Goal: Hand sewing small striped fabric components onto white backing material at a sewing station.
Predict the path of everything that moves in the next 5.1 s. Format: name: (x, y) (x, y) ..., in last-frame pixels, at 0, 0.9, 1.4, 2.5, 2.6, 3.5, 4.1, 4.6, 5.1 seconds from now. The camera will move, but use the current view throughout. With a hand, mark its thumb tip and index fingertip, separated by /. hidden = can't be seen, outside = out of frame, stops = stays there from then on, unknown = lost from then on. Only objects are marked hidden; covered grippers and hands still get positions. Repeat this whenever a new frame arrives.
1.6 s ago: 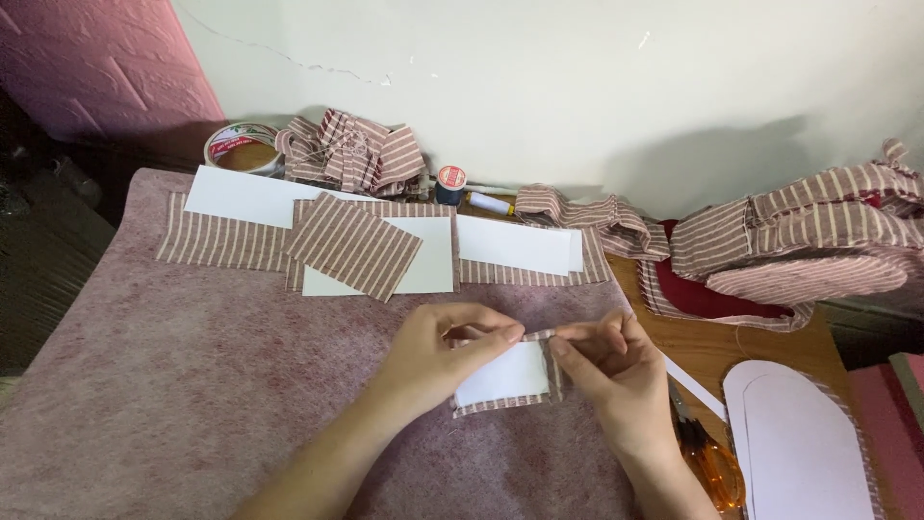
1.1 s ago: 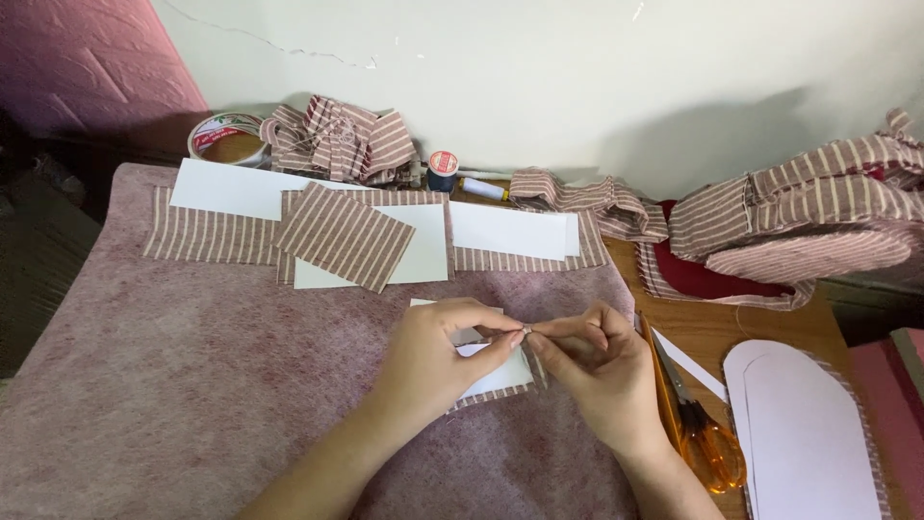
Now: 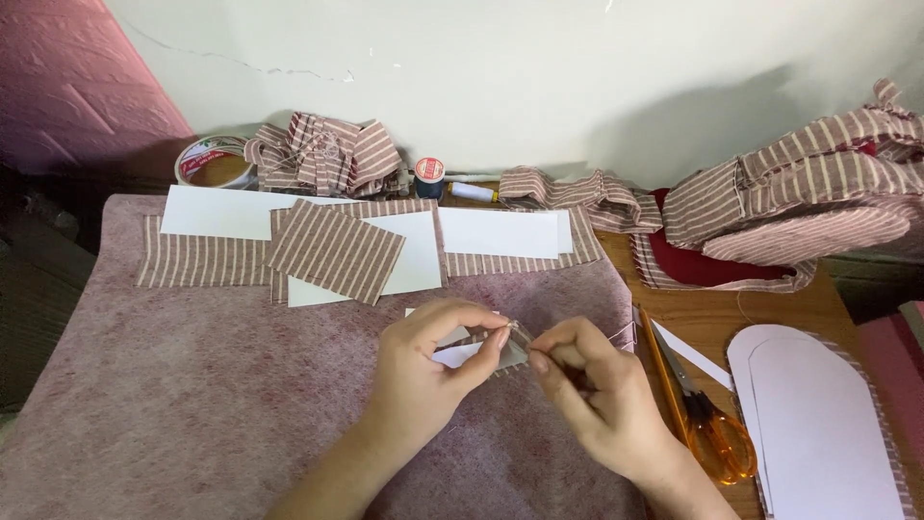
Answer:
small striped fabric piece with white backing: (484, 350) (477, 353) (486, 351) (376, 261) (375, 261) (520, 398) (519, 429) (511, 426) (510, 436)
sewing needle with white thread: (524, 339) (523, 340) (524, 330) (363, 236) (363, 238) (552, 354) (619, 309) (677, 269) (669, 272)
left hand: (505, 338)/(507, 324) (512, 346)/(505, 343) (527, 360)/(518, 351) (352, 250)/(350, 232) (352, 250)/(349, 236) (537, 383)/(540, 375) (537, 393)/(537, 386) (526, 387)/(530, 370) (526, 393)/(532, 373)
right hand: (535, 366)/(534, 360) (533, 367)/(531, 357) (533, 362)/(531, 352) (496, 469)/(456, 416) (512, 426)/(483, 382) (569, 339)/(567, 334) (690, 264)/(670, 275) (617, 289)/(619, 297) (566, 352)/(583, 355)

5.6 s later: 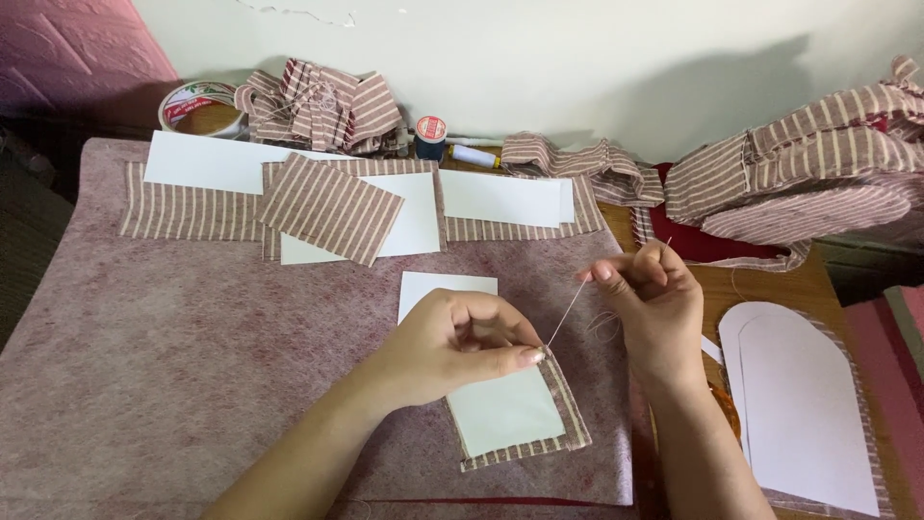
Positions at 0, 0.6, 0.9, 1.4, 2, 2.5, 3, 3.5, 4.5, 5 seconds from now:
small striped fabric piece with white backing: (511, 406) (511, 396) (506, 387) (508, 390) (506, 373) (529, 290) (530, 314) (517, 317) (511, 316) (529, 335)
sewing needle with white thread: (667, 244) hidden hidden hidden hidden (681, 245) (648, 253) (626, 257) (628, 256) (635, 259)
left hand: (534, 364)/(540, 345) (536, 353)/(537, 337) (530, 336)/(529, 329) (539, 349)/(535, 344) (510, 316)/(517, 299) (473, 267)/(469, 237) (480, 285)/(495, 266) (475, 291)/(489, 290) (469, 281)/(477, 261) (481, 293)/(488, 297)
right hand: (598, 259)/(648, 287) (611, 249)/(637, 276) (558, 310)/(554, 308) (549, 319)/(582, 327) (554, 317)/(580, 311) (606, 269)/(649, 282) (586, 289)/(628, 292) (573, 292)/(616, 297) stops

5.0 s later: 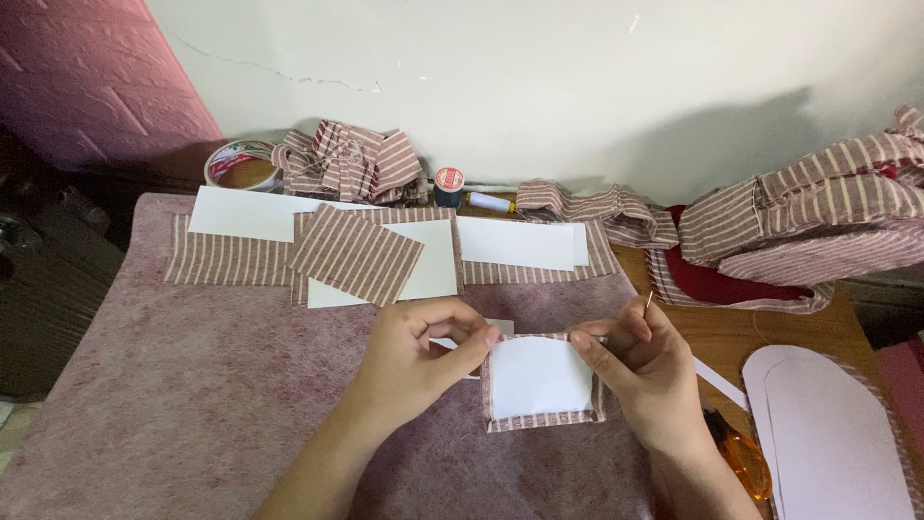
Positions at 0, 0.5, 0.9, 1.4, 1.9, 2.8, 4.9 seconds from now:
small striped fabric piece with white backing: (543, 380) (521, 352) (533, 323) (571, 318) (561, 359) (567, 349) (506, 317)
sewing needle with white thread: (648, 303) (655, 297) hidden hidden hidden (551, 348) hidden
left hand: (494, 339)/(502, 342) (475, 332)/(477, 309) (509, 341)/(518, 313) (551, 371)/(556, 322) (517, 340)/(521, 322) (519, 343)/(524, 329) (462, 295)/(464, 289)
right hand: (584, 340)/(635, 343) (589, 335)/(640, 336) (581, 351)/(627, 366) (561, 365)/(631, 387) (616, 356)/(635, 374) (567, 372)/(563, 370) unknown

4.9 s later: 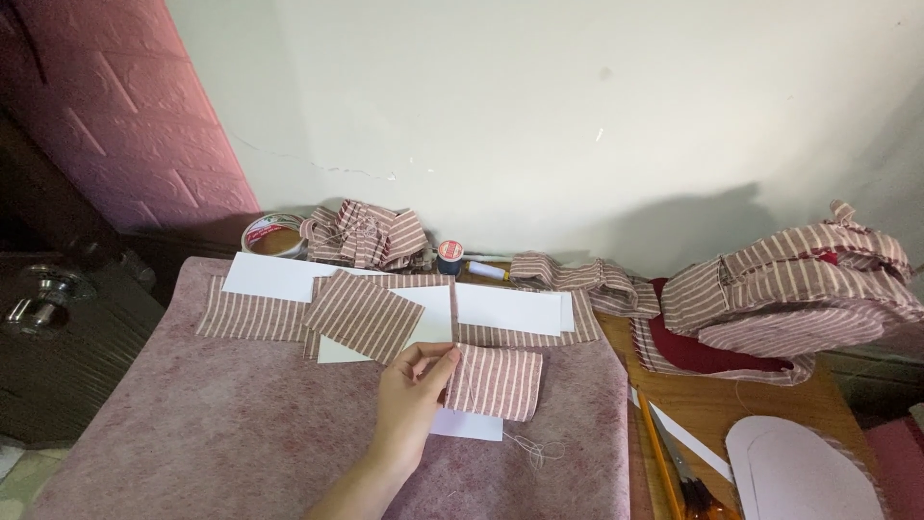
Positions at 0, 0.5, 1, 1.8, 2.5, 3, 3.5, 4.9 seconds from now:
small striped fabric piece with white backing: (494, 383) (494, 383) (477, 365) (411, 308) (329, 281) (419, 312) (518, 387) (542, 405)
left hand: (454, 360)/(456, 354) (454, 360)/(457, 353) (441, 352)/(440, 342) (359, 319)/(359, 310) (273, 306)/(265, 303) (362, 317)/(367, 308) (471, 387)/(473, 374) (500, 404)/(502, 392)

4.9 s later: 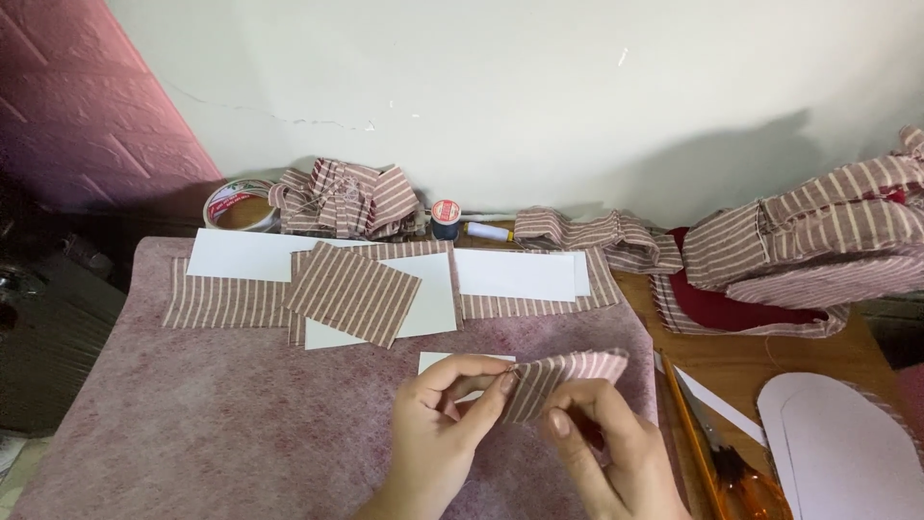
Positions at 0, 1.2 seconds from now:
small striped fabric piece with white backing: (560, 383) (564, 364)
left hand: (512, 384)/(514, 370) (526, 410)/(527, 402)

